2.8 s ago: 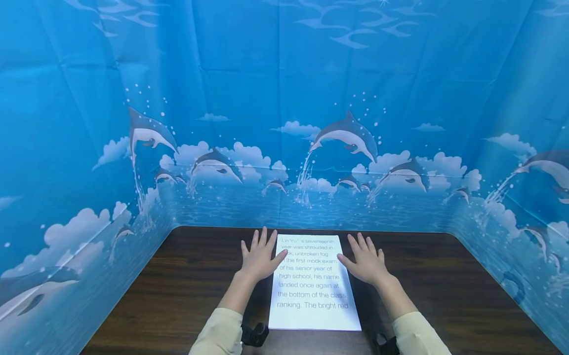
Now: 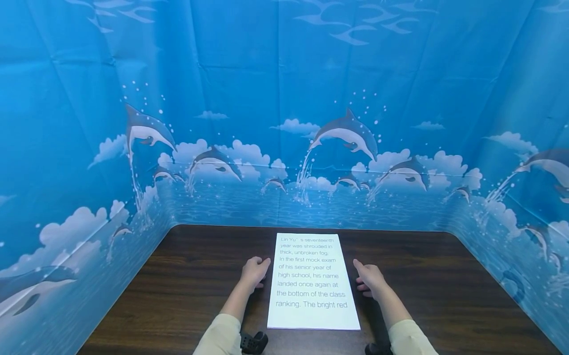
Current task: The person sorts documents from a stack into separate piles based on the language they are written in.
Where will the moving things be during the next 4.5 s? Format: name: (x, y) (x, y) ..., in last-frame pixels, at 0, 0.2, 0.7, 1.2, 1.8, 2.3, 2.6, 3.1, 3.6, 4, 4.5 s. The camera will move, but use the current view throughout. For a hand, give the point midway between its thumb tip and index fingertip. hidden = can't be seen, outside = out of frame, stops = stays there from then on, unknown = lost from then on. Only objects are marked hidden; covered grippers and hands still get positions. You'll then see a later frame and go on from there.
left hand: (258, 259) (259, 260) (262, 265) (264, 267) (266, 270) stops
right hand: (353, 265) (353, 266) (348, 269) (347, 273) (341, 281) (342, 282) (343, 283) (343, 284) (344, 284) (344, 283) (345, 280)

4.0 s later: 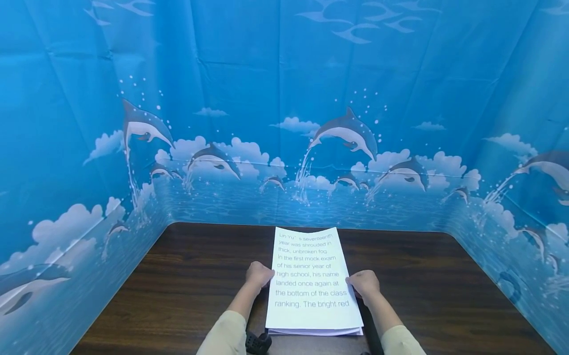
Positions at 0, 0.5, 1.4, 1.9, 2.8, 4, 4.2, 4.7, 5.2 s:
white sheet with English text: (309, 275) (311, 273) (310, 269) (307, 265) (298, 259) (272, 252) (267, 250) (259, 251) (249, 254)
left hand: (265, 275) (266, 272) (265, 268) (262, 264) (253, 258) (227, 250) (221, 250) (212, 250) (203, 251)
right hand: (343, 283) (344, 279) (342, 275) (338, 271) (330, 267) (305, 261) (300, 260) (291, 261) (282, 263)

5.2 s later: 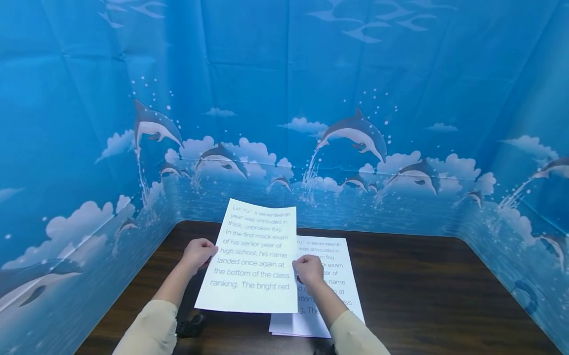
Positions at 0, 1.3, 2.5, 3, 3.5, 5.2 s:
white sheet with English text: (255, 253) (237, 263) (234, 275) (234, 276) (233, 278) (234, 281)
left hand: (210, 249) (190, 259) (185, 271) (188, 272) (187, 274) (184, 277)
right hand: (288, 264) (268, 274) (263, 284) stops

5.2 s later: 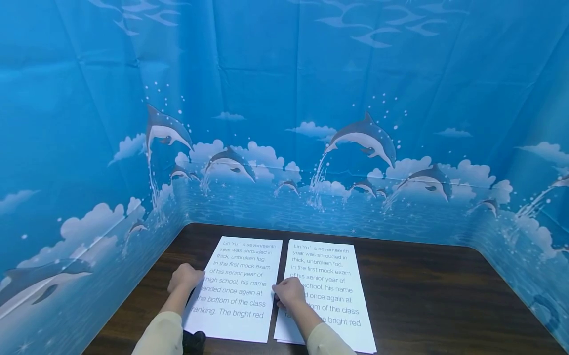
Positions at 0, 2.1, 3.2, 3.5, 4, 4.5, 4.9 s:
right hand: (267, 290) (304, 271) (327, 271) (332, 271) (341, 272) (351, 273) (357, 275)

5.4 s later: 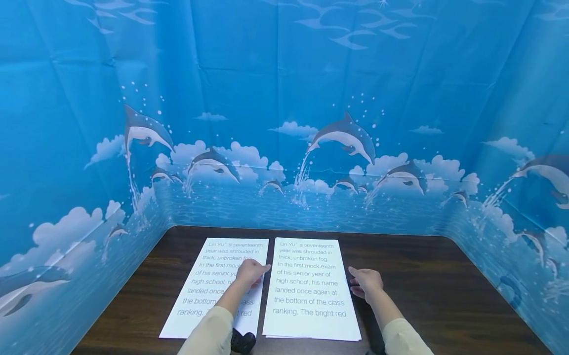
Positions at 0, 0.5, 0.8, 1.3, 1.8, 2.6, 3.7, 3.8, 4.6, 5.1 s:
left hand: (259, 269) (262, 270) (263, 270) (263, 270) (264, 270) (263, 269) (267, 274) stops

